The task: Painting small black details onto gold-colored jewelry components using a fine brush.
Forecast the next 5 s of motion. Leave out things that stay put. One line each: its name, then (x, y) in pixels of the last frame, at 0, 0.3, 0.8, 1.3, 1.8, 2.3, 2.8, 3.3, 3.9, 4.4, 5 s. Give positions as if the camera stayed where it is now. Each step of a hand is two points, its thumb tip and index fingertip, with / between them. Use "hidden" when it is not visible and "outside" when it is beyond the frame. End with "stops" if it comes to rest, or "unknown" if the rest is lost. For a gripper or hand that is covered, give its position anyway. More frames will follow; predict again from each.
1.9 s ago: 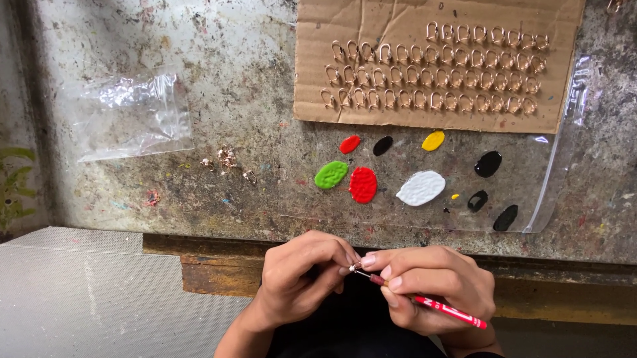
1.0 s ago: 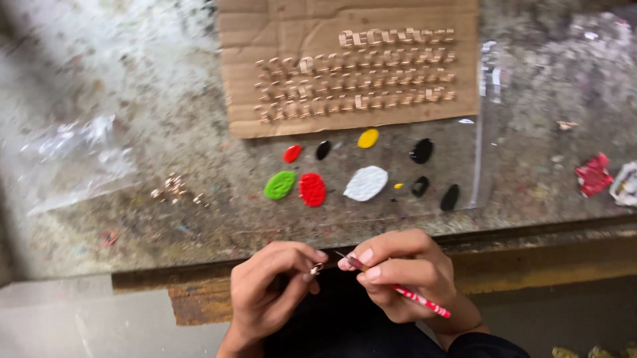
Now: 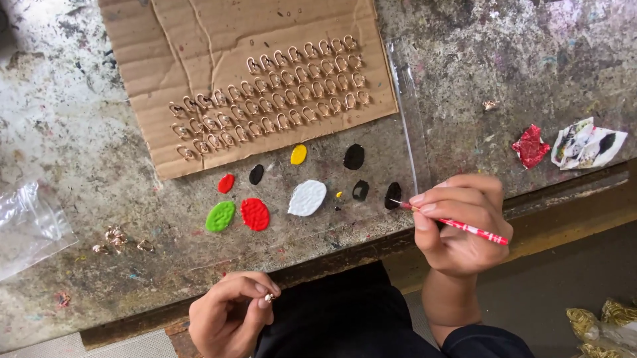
red-handled fine brush: (451, 223) (450, 223) (460, 228) (451, 226) (394, 300) (319, 306) stops
left hand: (268, 293)/(260, 293) (266, 288)/(261, 289) (265, 288)/(259, 288) (265, 288)/(259, 289) (258, 290)/(255, 290) (252, 293)/(253, 290) stops
right hand: (421, 206)/(427, 212) (417, 209)/(425, 212) (429, 213)/(442, 218) (420, 210)/(429, 214) (359, 284)/(358, 290) (285, 300)/(293, 298) stops

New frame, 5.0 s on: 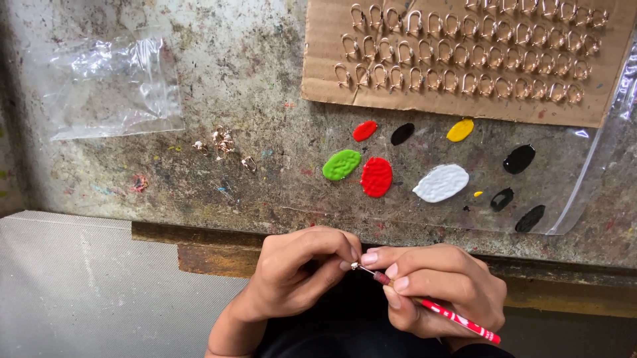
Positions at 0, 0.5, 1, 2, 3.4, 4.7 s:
red-handled fine brush: (432, 305) (432, 307) (436, 309) (433, 306) (433, 307) (447, 311)
right hand: (387, 285)/(399, 284) (387, 284)/(400, 285) (395, 287)/(405, 289) (387, 285)/(402, 285) (389, 285)/(403, 287) (412, 296)/(422, 290)

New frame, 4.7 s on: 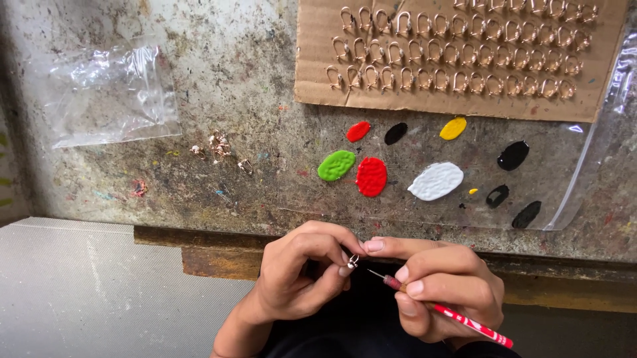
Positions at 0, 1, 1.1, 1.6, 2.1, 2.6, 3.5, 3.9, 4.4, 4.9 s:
red-handled fine brush: (441, 309) (437, 314) (437, 316) (428, 311) (427, 309) (426, 309) (539, 349) outside outside (438, 323)
small gold jewelry component: (352, 263) (353, 269) (353, 273) (349, 277) (349, 278) (349, 278) (347, 283) (306, 261) (366, 286) (354, 270)
left hand: (348, 262)/(341, 260) (347, 266)/(344, 266) (347, 268)/(345, 269) (345, 271)/(346, 270) (345, 271)/(346, 268) (345, 272)/(346, 269) (351, 281)/(340, 279) (322, 267)/(299, 266) (358, 282)/(352, 283) (344, 260)/(347, 264)
right hand: (407, 295)/(417, 289) (394, 292)/(406, 295) (394, 299)/(405, 296) (385, 304)/(391, 298) (384, 299)/(393, 297) (383, 301)/(391, 296) (495, 315)/(499, 317) outside outside (392, 295)/(404, 298)

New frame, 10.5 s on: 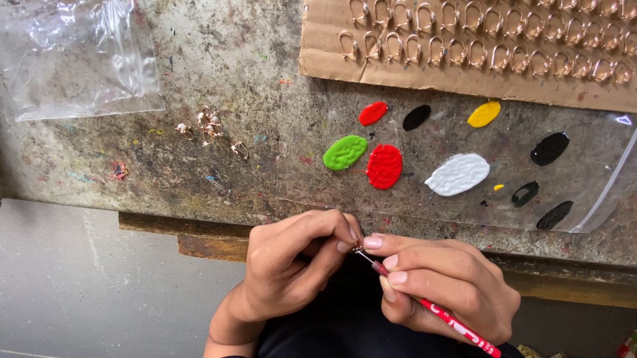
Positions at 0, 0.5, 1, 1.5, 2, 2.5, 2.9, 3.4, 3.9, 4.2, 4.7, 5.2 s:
red-handled fine brush: (430, 305) (430, 305) (428, 306) (430, 307) (431, 306) (439, 306) (459, 313) (486, 330) (482, 332) (476, 333) (445, 326) (441, 320)
small gold jewelry component: (357, 248) (358, 247) (357, 248) (357, 247) (356, 248) (357, 249) (359, 257) (355, 267) (357, 272) (359, 269) (360, 260) (360, 259)
left hand: (345, 237)/(346, 243) (345, 236)/(348, 242) (346, 236)/(348, 243) (346, 235)/(345, 244) (344, 236)/(346, 244) (345, 238)/(346, 243) (347, 241)/(346, 252) (345, 255)/(341, 259) (352, 263)/(340, 261) (354, 267)/(343, 264) (357, 261)/(351, 263) (360, 260)/(351, 260)
right hand: (381, 280)/(396, 280) (380, 278)/(396, 278) (379, 279)/(395, 280) (381, 279)/(396, 279) (381, 277)/(396, 280) (389, 286)/(405, 280) (419, 279)/(432, 291) (438, 291)/(460, 299) (438, 301)/(452, 303) (422, 298)/(437, 312) (391, 292)/(408, 296) (389, 288)/(406, 290)

